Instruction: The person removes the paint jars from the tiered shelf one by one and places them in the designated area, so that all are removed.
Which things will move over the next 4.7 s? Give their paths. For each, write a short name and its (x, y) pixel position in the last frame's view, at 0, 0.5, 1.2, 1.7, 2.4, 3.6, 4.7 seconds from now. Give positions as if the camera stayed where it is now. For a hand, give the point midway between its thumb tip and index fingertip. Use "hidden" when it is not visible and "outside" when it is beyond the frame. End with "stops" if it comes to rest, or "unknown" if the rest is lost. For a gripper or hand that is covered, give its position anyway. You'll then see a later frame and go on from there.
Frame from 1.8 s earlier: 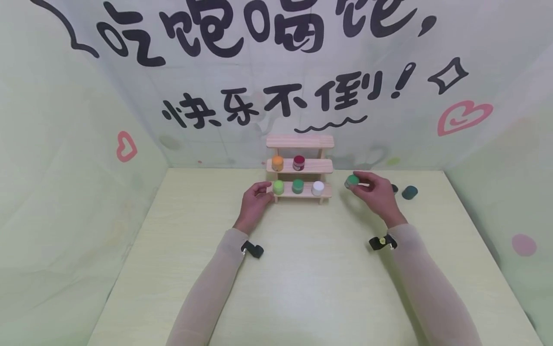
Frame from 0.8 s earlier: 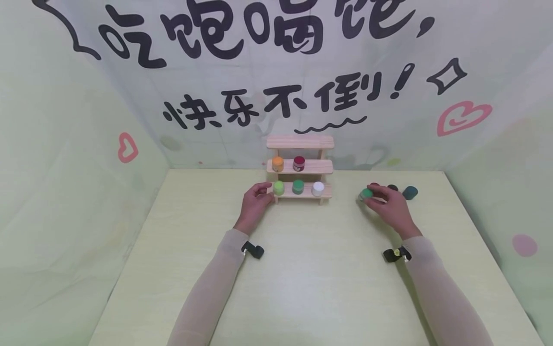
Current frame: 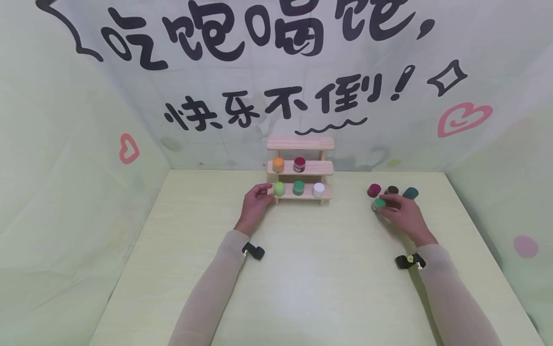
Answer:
right hand: (381, 203) (382, 202) (378, 188) (361, 182) (337, 173) (301, 164) (303, 167)

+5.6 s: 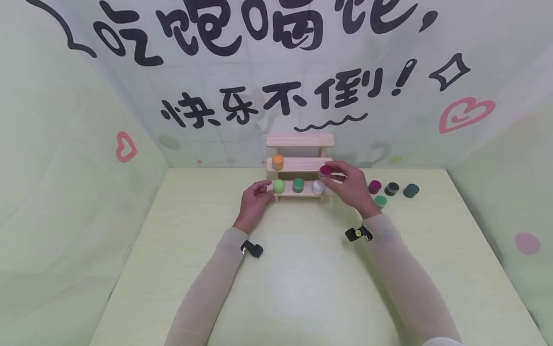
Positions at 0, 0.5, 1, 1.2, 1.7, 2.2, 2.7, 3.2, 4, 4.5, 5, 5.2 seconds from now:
dark red paint jar: (325, 173) (338, 180) (349, 186) (355, 189) (370, 192) (391, 194) (398, 202) stops
right hand: (324, 172) (338, 177) (349, 185) (355, 187) (371, 190) (391, 192) (400, 198) (398, 199) (397, 187) (379, 180) (355, 174) (345, 172)

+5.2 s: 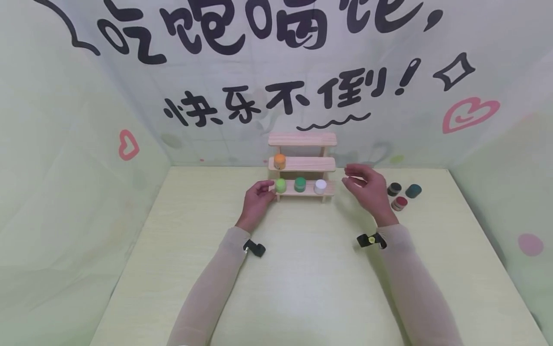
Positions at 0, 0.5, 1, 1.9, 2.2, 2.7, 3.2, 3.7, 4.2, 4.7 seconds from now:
orange paint jar: (280, 161) (280, 161) (280, 161) (280, 161) (279, 160) (279, 161) (282, 159) (288, 161) (298, 162) (311, 165)
right hand: (347, 172) (324, 168) (306, 162) (287, 156) (279, 159) (278, 159) (280, 157) (287, 157) (297, 160) (310, 163)

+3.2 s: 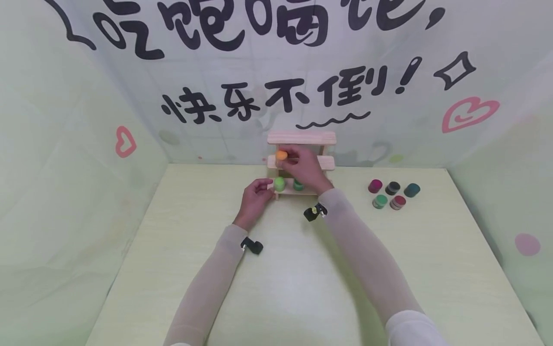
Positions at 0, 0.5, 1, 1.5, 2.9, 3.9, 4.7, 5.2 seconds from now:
orange paint jar: (281, 158) (287, 159) (298, 161) (311, 164) (368, 177) (404, 188) (419, 197) (422, 202)
right hand: (279, 155) (287, 156) (296, 159) (310, 162) (368, 175) (406, 186) (422, 196) (424, 200)

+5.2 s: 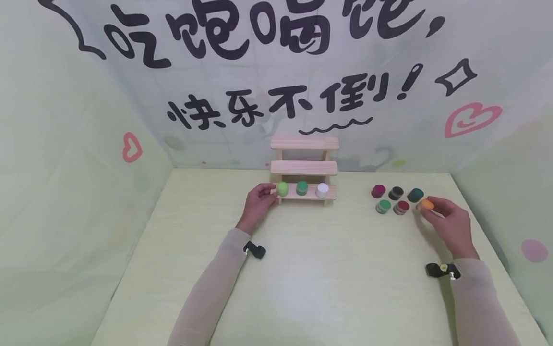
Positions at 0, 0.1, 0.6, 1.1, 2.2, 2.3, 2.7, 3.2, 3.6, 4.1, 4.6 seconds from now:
right hand: (427, 205) (427, 206) (425, 209) (432, 203) (413, 185) (407, 183) (381, 181) (354, 184) (343, 184) (329, 185) (324, 187)

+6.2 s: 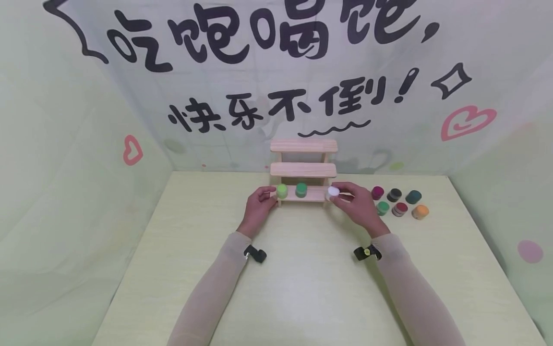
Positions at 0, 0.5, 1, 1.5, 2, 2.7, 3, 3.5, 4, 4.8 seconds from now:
white paint jar: (333, 193) (339, 196) (349, 202) (357, 208) (365, 212) (379, 219) (384, 221) (391, 224) stops
right hand: (333, 191) (340, 196) (349, 202) (359, 207) (368, 212) (381, 218) (386, 220) (394, 223) (391, 221) (389, 207)

